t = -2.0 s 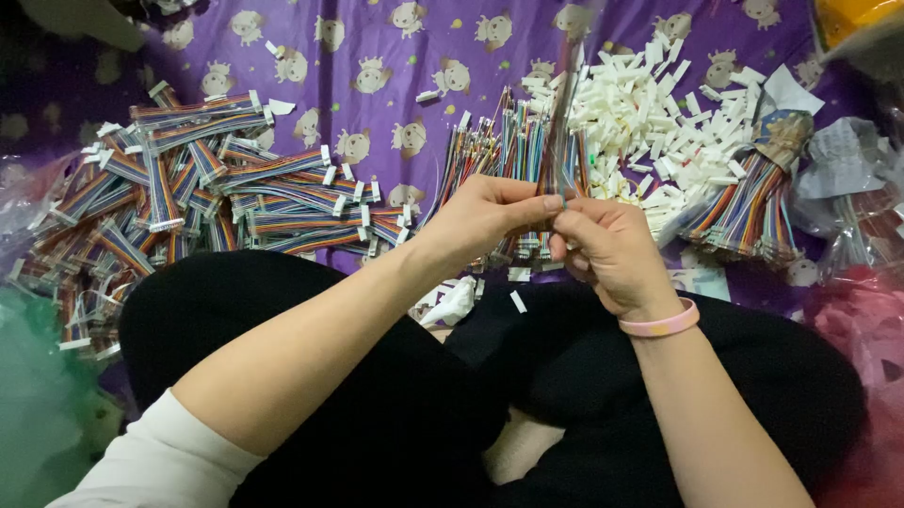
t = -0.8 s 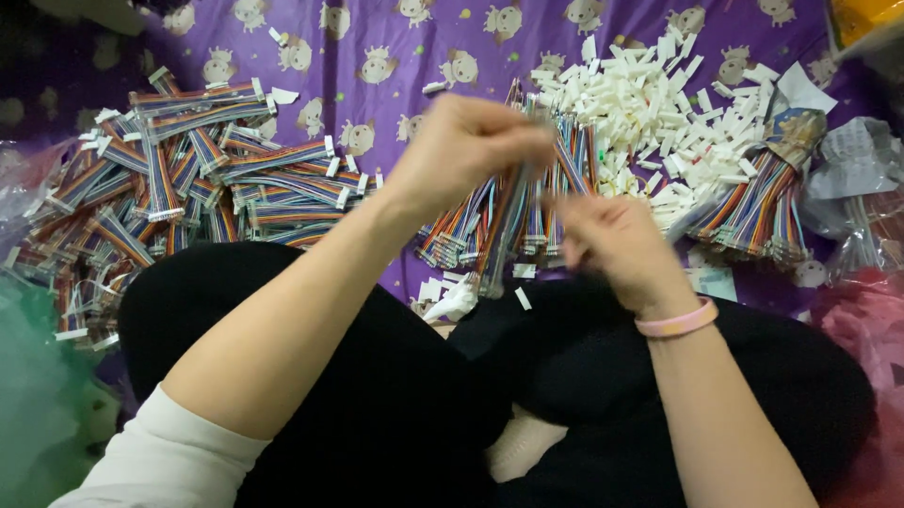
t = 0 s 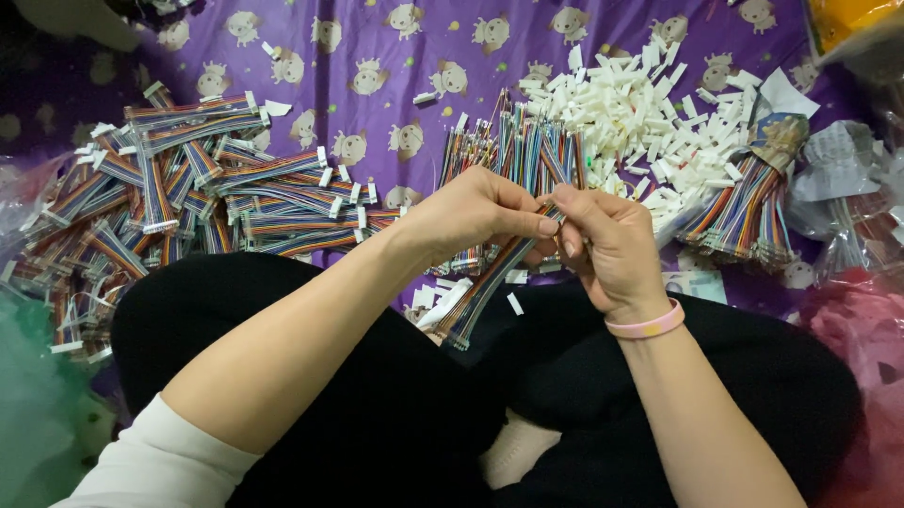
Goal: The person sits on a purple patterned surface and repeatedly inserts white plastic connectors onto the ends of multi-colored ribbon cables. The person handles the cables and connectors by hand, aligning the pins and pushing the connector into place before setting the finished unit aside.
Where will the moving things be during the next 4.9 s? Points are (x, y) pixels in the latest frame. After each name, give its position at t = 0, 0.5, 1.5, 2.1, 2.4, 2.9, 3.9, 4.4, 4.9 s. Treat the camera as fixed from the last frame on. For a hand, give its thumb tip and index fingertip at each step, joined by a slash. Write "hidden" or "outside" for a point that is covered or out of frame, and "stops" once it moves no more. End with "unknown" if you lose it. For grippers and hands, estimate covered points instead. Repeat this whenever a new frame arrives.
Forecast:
rainbow ribbon cable: (499, 272) (500, 273) (501, 240) (489, 244) (484, 255) (469, 260) (444, 253) (442, 254) (441, 259)
white plastic connector: hidden hidden hidden hidden hidden (536, 229) (537, 245) (527, 242) (521, 245)
left hand: (552, 231)/(552, 232) (554, 226)/(552, 233) (549, 207)/(551, 215) (552, 225)/(557, 227) (547, 245)/(549, 245) (533, 255)/(534, 258) (510, 254)/(508, 257) (502, 260)/(499, 261) (500, 258)/(497, 260)
right hand: (560, 184)/(558, 220) (566, 176)/(570, 245) (591, 174)/(556, 178) (555, 222)/(544, 206) (566, 222)/(544, 219) (542, 249)/(527, 227) (541, 248)/(529, 229) (531, 243)/(520, 231) (528, 243)/(519, 236)

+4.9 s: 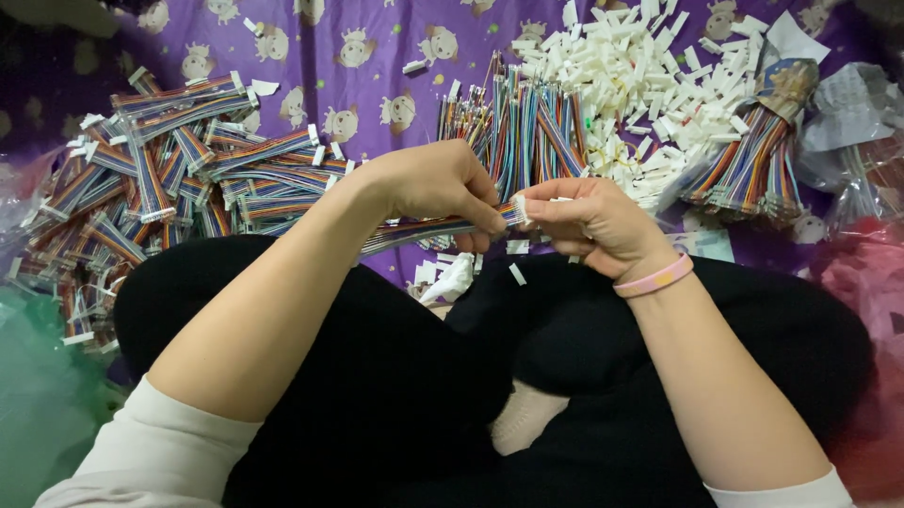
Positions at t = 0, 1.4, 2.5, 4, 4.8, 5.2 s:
rainbow ribbon cable: (438, 229) (436, 225) (450, 222) (309, 139) stops
rainbow ribbon cable: hidden hidden hidden hidden (517, 152) (494, 184)
white plastic connector: (520, 210) (516, 203) (525, 191) (358, 169) stops
left hand: (498, 224)/(496, 226) (505, 218)/(500, 217) (517, 197)/(514, 217) (488, 202)/(465, 207) (476, 167)/(456, 152) (462, 183)/(434, 158)
right hand: (526, 208)/(517, 201) (517, 206)/(517, 190) (523, 189)/(526, 181) (542, 165)/(539, 180) (530, 197)/(535, 213) (506, 234)/(518, 248)

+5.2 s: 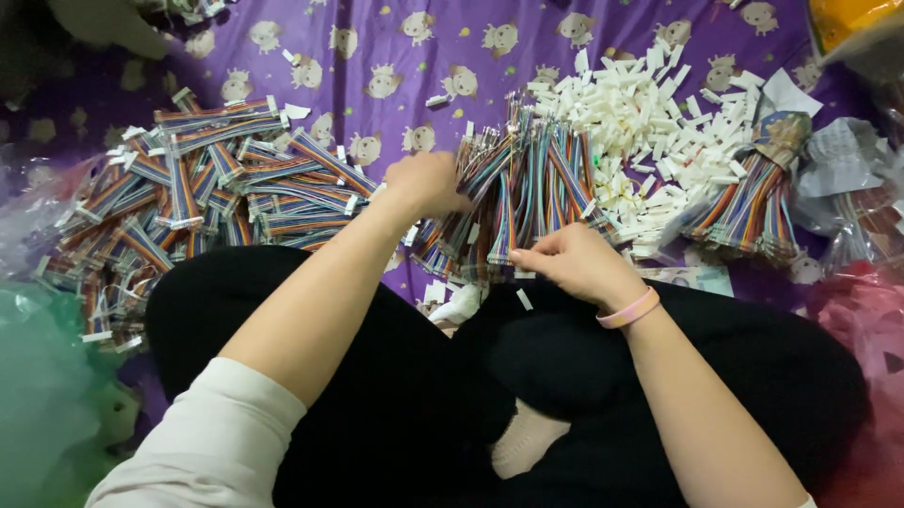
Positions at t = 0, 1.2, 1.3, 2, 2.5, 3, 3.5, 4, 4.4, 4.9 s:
rainbow ribbon cable: (504, 212) (511, 170) (570, 190) (541, 131) (546, 140) (554, 140) (532, 142) (513, 150) (506, 165) (507, 182)
left hand: (473, 210)/(447, 185) (497, 196)/(507, 178) (490, 187)/(503, 169) (554, 188)/(559, 205) (556, 190)/(566, 214) (551, 207)/(567, 207) (540, 196)/(537, 212) (529, 134)/(534, 153) (506, 118)/(514, 133) (517, 129)/(524, 136)
right hand: (513, 259)/(524, 273) (550, 215)/(562, 241) (580, 229)/(572, 241) (539, 213)/(546, 228) (539, 221)/(548, 233) (542, 214)/(543, 227) (534, 228)/(548, 243) (522, 228)/(529, 241) (520, 243)/(523, 254) (513, 265)/(527, 280)

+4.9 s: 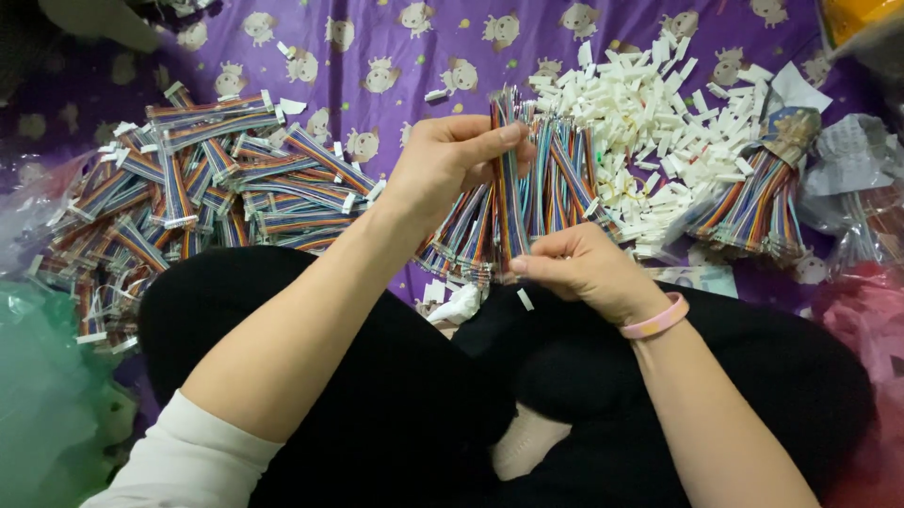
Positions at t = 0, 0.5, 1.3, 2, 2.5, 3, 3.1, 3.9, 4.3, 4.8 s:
rainbow ribbon cable: (508, 183) (520, 256) (516, 251) (517, 261) (516, 266) (515, 257) (515, 258) (515, 261) (511, 259) (515, 266)
left hand: (519, 129)/(525, 135) (559, 225)/(556, 234) (555, 218)/(557, 224) (552, 222)/(551, 227) (550, 231)/(547, 234) (557, 229)/(553, 232) (556, 230)/(551, 232) (550, 232)/(542, 233) stops
right hand: (514, 267)/(529, 283) (570, 193)/(565, 203) (566, 196)/(563, 198) (567, 196)/(556, 188) (575, 187)/(567, 214) (574, 180)/(581, 226) (578, 174)/(574, 221) (576, 178)/(592, 236) (578, 170)/(564, 235) (577, 166)/(589, 248)

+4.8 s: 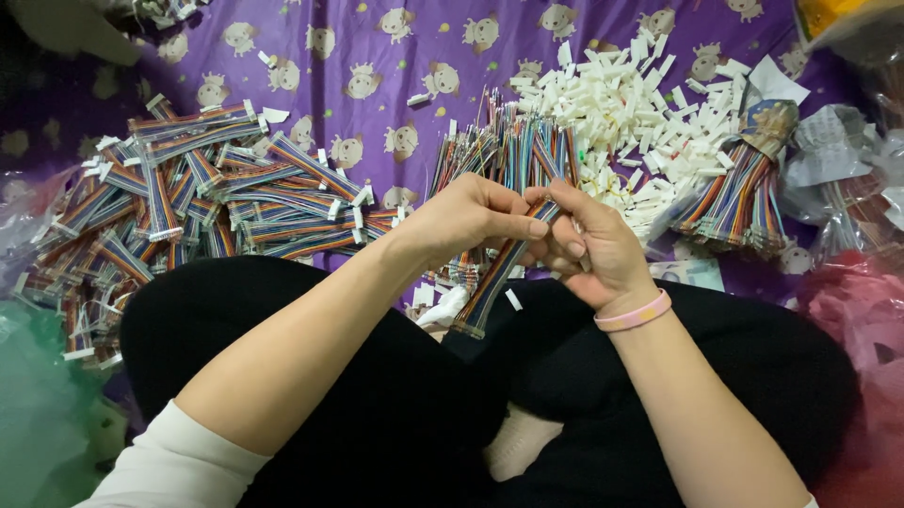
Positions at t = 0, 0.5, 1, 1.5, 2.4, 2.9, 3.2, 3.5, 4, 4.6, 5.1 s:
rainbow ribbon cable: (501, 267) (491, 277) (489, 267) (492, 267) (493, 248) (491, 243) (482, 233) (474, 232) (486, 239) (490, 229) (446, 240)
white plastic connector: hidden hidden hidden hidden hidden hidden hidden (554, 210) hidden hidden (537, 227)
handful of white connectors: (582, 248) hidden hidden hidden hidden (574, 256) (572, 239) (574, 237) (566, 238) (571, 245) (588, 250)
left hand: (534, 232)/(526, 238) (533, 241)/(518, 245) (531, 237)/(522, 241) (532, 229)/(523, 238) (549, 216)/(553, 222) (547, 213)/(549, 218) (537, 199)/(540, 212) (530, 204)/(533, 215) (546, 213)/(552, 222) (542, 196)/(553, 201) (513, 239)/(512, 247)
right hand: (557, 165)/(572, 247) (536, 179)/(547, 244) (555, 182)/(566, 256) (554, 183)/(526, 203) (563, 170)/(537, 191) (567, 175)/(531, 185) (580, 179)/(532, 171) (562, 209)/(549, 191) (555, 207)/(541, 197) (550, 200)/(539, 198) (546, 224)/(532, 215)

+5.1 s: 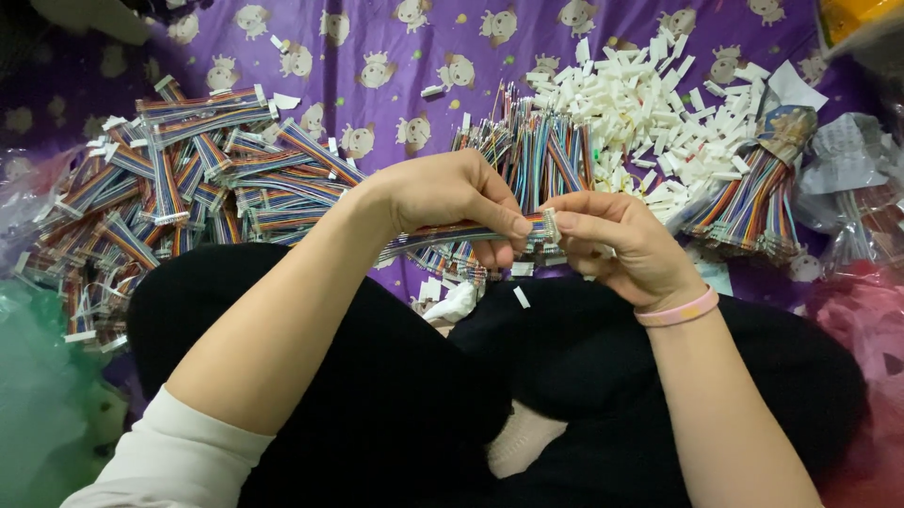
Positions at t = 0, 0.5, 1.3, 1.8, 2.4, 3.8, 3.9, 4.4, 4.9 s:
right hand: (560, 222)/(545, 213) (558, 224)/(543, 209) (556, 226)/(538, 211) (553, 221)/(534, 208) (549, 220)/(534, 203) (535, 223)/(535, 209) stops

